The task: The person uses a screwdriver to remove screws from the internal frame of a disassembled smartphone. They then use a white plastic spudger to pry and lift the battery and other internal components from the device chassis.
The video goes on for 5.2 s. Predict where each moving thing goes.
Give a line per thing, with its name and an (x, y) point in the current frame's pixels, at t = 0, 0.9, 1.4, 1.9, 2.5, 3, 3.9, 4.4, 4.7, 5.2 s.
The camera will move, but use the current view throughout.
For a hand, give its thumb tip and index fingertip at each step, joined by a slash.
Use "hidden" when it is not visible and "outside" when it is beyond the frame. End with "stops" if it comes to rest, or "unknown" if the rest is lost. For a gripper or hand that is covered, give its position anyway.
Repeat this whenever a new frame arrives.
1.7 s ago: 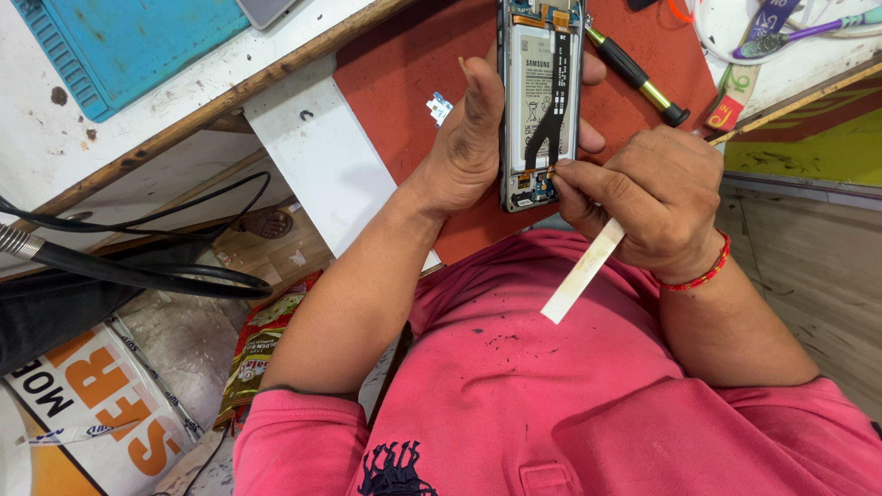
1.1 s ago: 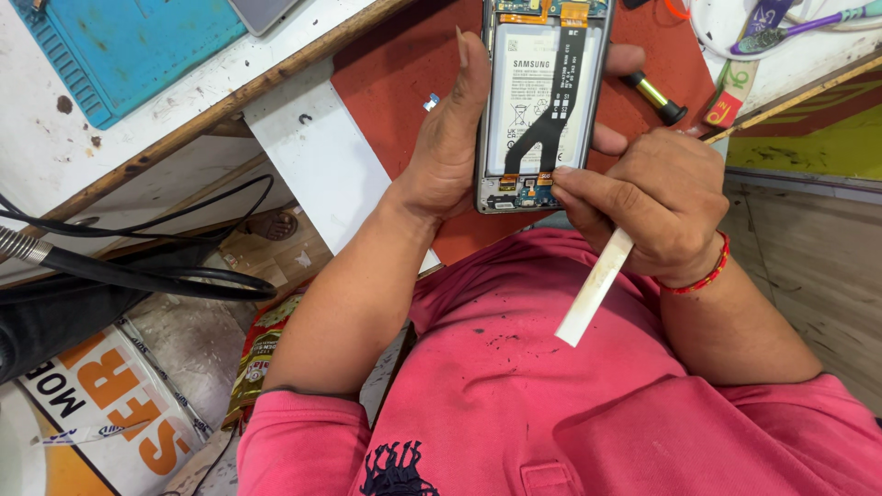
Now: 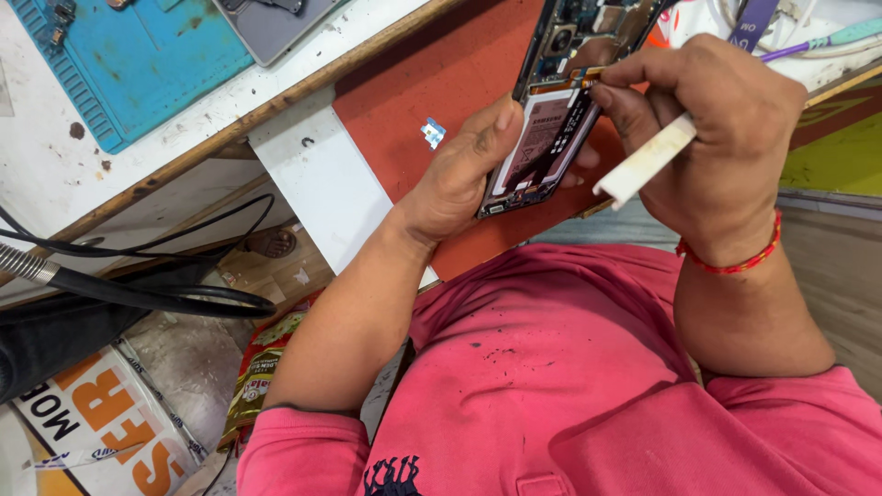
opened Samsung smartphone: (562, 99) (572, 102) (557, 100) (550, 113) (497, 97) (468, 101) (453, 94) (449, 88) (450, 92) (462, 100)
white plastic spudger: (648, 161) (663, 138) (623, 195) (643, 145) (616, 245) (599, 209) (577, 135) (618, 172) (643, 187) (580, 281)
black forked flex cable: (568, 131) (568, 140) (560, 135) (576, 159) (519, 105) (499, 108) (492, 94) (476, 90) (472, 95) (484, 103)
left hand: (506, 112)/(572, 113) (515, 115)/(578, 111) (502, 100)/(570, 111) (505, 105)/(567, 100) (423, 84)/(541, 67) (388, 102)/(509, 54) (402, 129)/(499, 55) (365, 80)/(480, 48) (357, 72)/(480, 43) (371, 81)/(496, 61)
right hand: (618, 99)/(627, 89) (603, 95)/(636, 85) (595, 113)/(608, 75) (589, 131)/(612, 122) (551, 181)/(570, 172) (529, 170)/(548, 169) (524, 152)/(536, 153) (527, 185)/(538, 174) (527, 190)/(542, 176) (512, 209)/(515, 186)

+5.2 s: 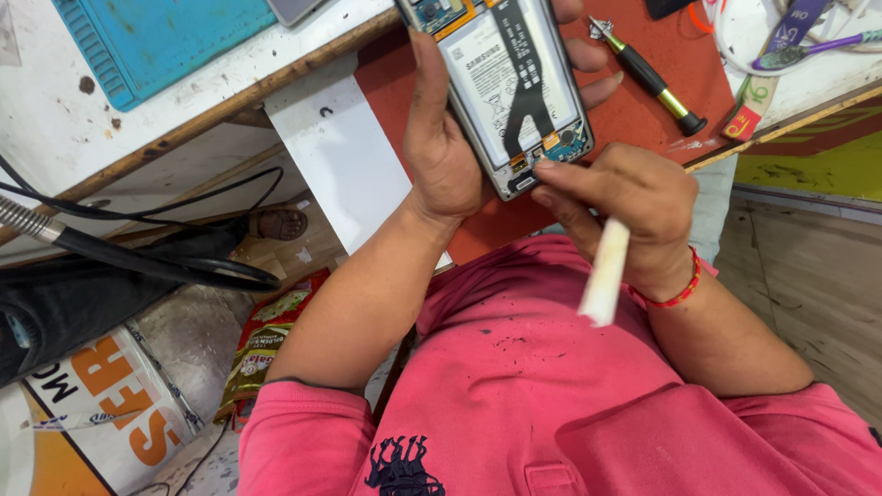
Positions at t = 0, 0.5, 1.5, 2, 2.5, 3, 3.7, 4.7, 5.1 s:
opened Samsung smartphone: (498, 69) (517, 84) (471, 68) (471, 67) (468, 66) (468, 32) (520, 65) (510, 77) (514, 75)
white plastic spudger: (605, 270) (565, 281) (623, 198) (628, 150) (685, 111) (772, 72) (703, 80) (703, 157) (753, 195)
black forked flex cable: (525, 72) (536, 93) (519, 69) (517, 72) (542, 51) outside outside stops
left hand: (403, 41)/(538, 28) (429, 56)/(560, 54) (428, 121)/(517, 37) (428, 122)/(528, 40) (389, 65)/(520, 37) (442, 37)/outside (458, 51)/(568, 42) (392, 26)/(553, 43) (394, 30)/(558, 39)
right hand: (538, 191)/(546, 166) (530, 198)/(528, 184) (534, 164)/(541, 146) (535, 161)/(544, 151) (551, 146)/(567, 136) (612, 91)/(635, 82) (617, 83)/(628, 81) (662, 95)/(665, 93) (717, 121)/(706, 93)

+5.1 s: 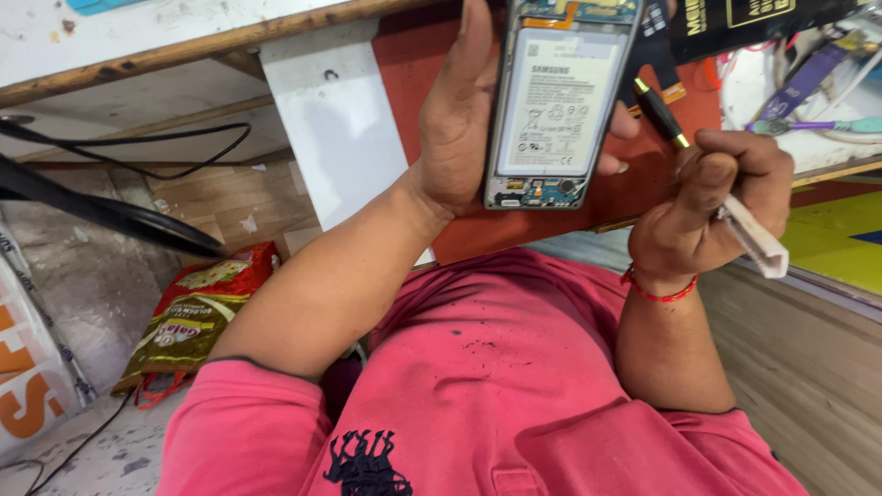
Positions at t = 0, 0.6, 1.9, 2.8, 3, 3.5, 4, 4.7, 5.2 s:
opened Samsung smartphone: (558, 85) (550, 49) (529, 49) (549, 61) (558, 69) (550, 67) (537, 65) (568, 87) (561, 82)
white plastic spudger: (751, 234) (776, 225) (742, 26) stops
black forked flex cable: (652, 30) (652, 30) outside (647, 5) (645, 11) (653, 17) (653, 17) (653, 17) (670, 37)
black and green screwdriver: (660, 114) (660, 114) (660, 114) (660, 114) (660, 114) (660, 114) (716, 85) (757, 72) (733, 73)
left hand: (455, 13)/(602, 62) (434, 4)/(587, 30) (427, 1)/outside (443, 14)/(590, 46) (452, 22)/(592, 52) (469, 12)/(593, 54) (477, 14)/(575, 17) (514, 20)/(613, 51) (514, 28)/(608, 44)
right hand: (722, 166)/(708, 141) (728, 172)/(734, 115) (667, 50)/(712, 20) (653, 62)/(702, 33) (649, 65)/(705, 31) (697, 78)/(750, 70) (692, 101)/(712, 81) (721, 72)/(748, 69) (664, 66)/(685, 59)

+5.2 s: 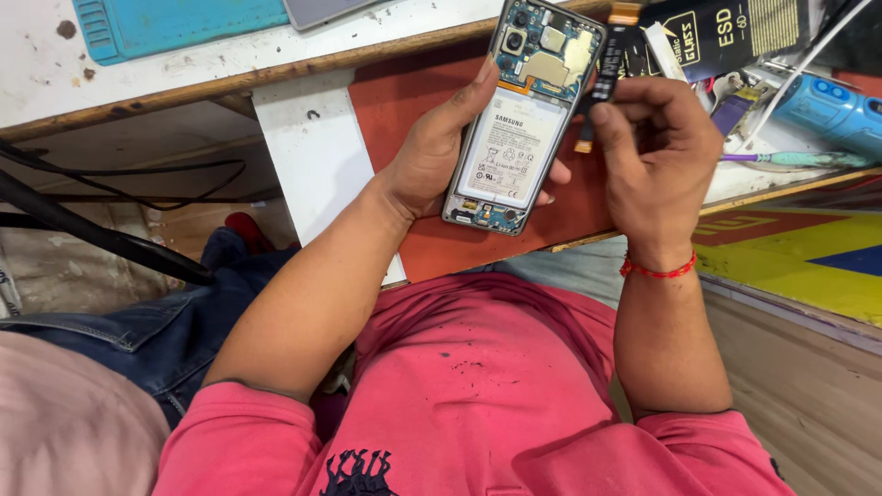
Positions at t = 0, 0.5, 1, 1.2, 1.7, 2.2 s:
black forked flex cable: (606, 80) (540, 124) (519, 128) (518, 121) (517, 123) (521, 141)
black and green screwdriver: (657, 110) (636, 110) stops
left hand: (479, 69)/(559, 85) (507, 94)/(540, 72) (531, 124)/(541, 72) (530, 121)/(538, 74) (526, 126)/(536, 69) (525, 144)/(520, 64)
right hand: (608, 105)/(625, 99) (555, 152)/(568, 132) (523, 157)/(543, 150) (520, 156)/(547, 148) (519, 166)/(543, 133) (562, 173)/(605, 156)

